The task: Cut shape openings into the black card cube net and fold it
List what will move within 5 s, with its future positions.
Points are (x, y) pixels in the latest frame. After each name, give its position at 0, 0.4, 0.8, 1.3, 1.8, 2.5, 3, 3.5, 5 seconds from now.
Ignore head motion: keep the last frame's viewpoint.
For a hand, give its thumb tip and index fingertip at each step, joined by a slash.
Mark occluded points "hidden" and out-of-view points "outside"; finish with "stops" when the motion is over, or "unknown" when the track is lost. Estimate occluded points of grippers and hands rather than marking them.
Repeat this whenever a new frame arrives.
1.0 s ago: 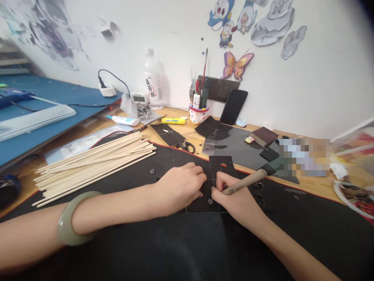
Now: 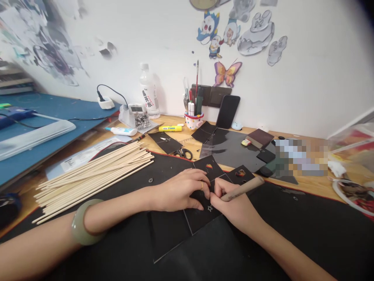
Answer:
pen-style craft knife: (241, 190) (243, 192) (247, 179) (247, 186) (250, 195) (249, 197) (249, 196) (248, 194) (243, 194)
left hand: (204, 209)/(209, 200) (202, 209)/(210, 201) (205, 211)/(215, 194) (208, 202)/(210, 184) (206, 203)/(210, 183) unknown
right hand: (214, 196)/(222, 200) (215, 197)/(224, 201) (217, 184)/(230, 190) (211, 193)/(222, 197) (215, 196)/(228, 202) (215, 197)/(227, 203) (215, 199)/(226, 202) (214, 200)/(226, 203) (216, 204)/(228, 205)

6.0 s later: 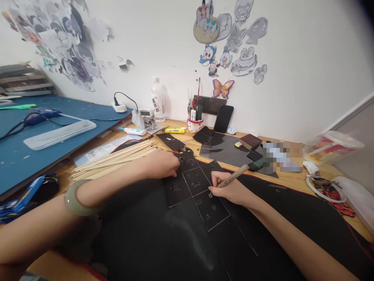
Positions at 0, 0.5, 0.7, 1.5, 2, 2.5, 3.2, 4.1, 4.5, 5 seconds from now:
pen-style craft knife: (233, 177) (231, 176) (234, 176) (236, 180) (236, 181) (240, 186) (239, 183) (236, 177) (234, 176) (240, 183)
left hand: (179, 175)/(175, 174) (207, 202)/(215, 178) (208, 201)/(216, 175) (208, 199)/(215, 177) stops

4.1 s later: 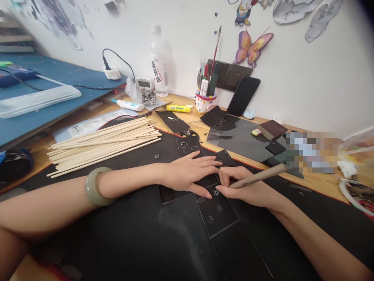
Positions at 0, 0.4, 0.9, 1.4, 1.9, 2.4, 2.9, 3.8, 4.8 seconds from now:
black card cube net: (207, 189) (207, 189) (207, 189) (207, 188) (203, 207) (204, 209) (204, 209) (204, 209) (220, 221)
pen-style craft knife: (256, 177) (254, 175) (261, 186) (257, 185) (256, 181) (266, 190) (270, 192) (268, 186) (272, 195)
left hand: (213, 199)/(225, 174) (213, 200)/(225, 173) (213, 198)/(224, 173) (215, 173)/(214, 159) (189, 181)/(185, 178) (211, 201)/(215, 192) (210, 198)/(215, 192) (209, 197)/(215, 192) (213, 201)/(216, 201)
right hand: (219, 187)/(233, 189) (221, 188)/(234, 188) (223, 186)/(234, 190) (224, 186)/(235, 191) (223, 186)/(236, 190) (225, 186)/(237, 192) (227, 188)/(239, 193) (227, 189)/(239, 192) (229, 190)/(240, 197)

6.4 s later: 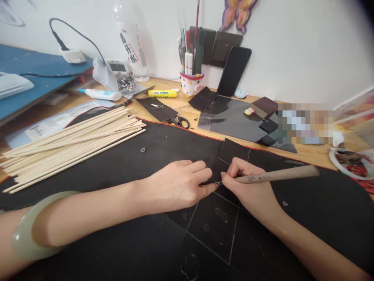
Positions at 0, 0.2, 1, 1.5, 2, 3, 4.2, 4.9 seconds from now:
black card cube net: (219, 208) (219, 208) (219, 208) (219, 208) (219, 208) (229, 189) (245, 170) (253, 160)
pen-style craft knife: (272, 176) (270, 176) (274, 183) (264, 170) (280, 157) (258, 128) hidden hidden
left hand: (207, 189)/(213, 185) (208, 190)/(213, 185) (208, 190)/(209, 186) (207, 189)/(210, 186) (209, 190)/(213, 183) (232, 159)/(251, 112) (240, 148)/(245, 144) (256, 150)/(241, 147)
right hand: (224, 175)/(239, 182) (224, 175)/(238, 182) (224, 178)/(238, 184) (220, 178)/(237, 181) (231, 157)/(250, 163) (254, 156)/(243, 174) (265, 153)/(245, 146) (266, 151)/(256, 140)

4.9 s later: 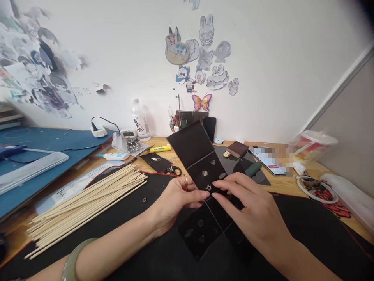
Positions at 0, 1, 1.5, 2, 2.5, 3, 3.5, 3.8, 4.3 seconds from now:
black card cube net: (215, 199) (213, 180) (216, 177) (214, 187) (213, 186) (211, 188) (215, 183) (209, 194) (207, 196)
left hand: (211, 193)/(207, 191) (213, 175)/(207, 185) (216, 166)/(210, 176) (205, 173)/(199, 185) (204, 171)/(199, 181) (203, 168)/(198, 182) (177, 148)/(213, 165) (207, 182)/(208, 179) (207, 180)/(207, 182)
right hand: (218, 192)/(213, 186) (217, 175)/(216, 173) (217, 170)/(217, 170) (207, 176)/(209, 179) (209, 175)/(211, 180) (211, 178)/(210, 180) (220, 166)/(220, 171) (211, 174)/(211, 179) (212, 172)/(214, 181)

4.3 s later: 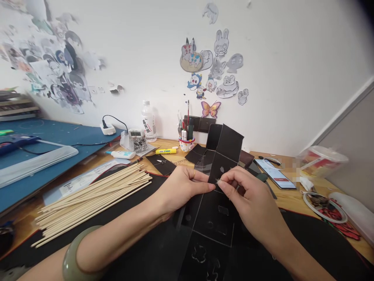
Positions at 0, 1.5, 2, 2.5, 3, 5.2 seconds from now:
black card cube net: (216, 205) (220, 203) (215, 210) (209, 207) (199, 177) (206, 176)
left hand: (218, 189)/(217, 190) (208, 174)/(215, 174) (211, 191)/(213, 187) (202, 190)/(206, 185) (188, 171)/(185, 169) (203, 190)/(201, 171)
right hand: (222, 181)/(224, 189) (231, 179)/(229, 185) (223, 187)/(224, 194) (222, 180)/(219, 182) (239, 163)/(232, 169) (232, 178)/(219, 165)

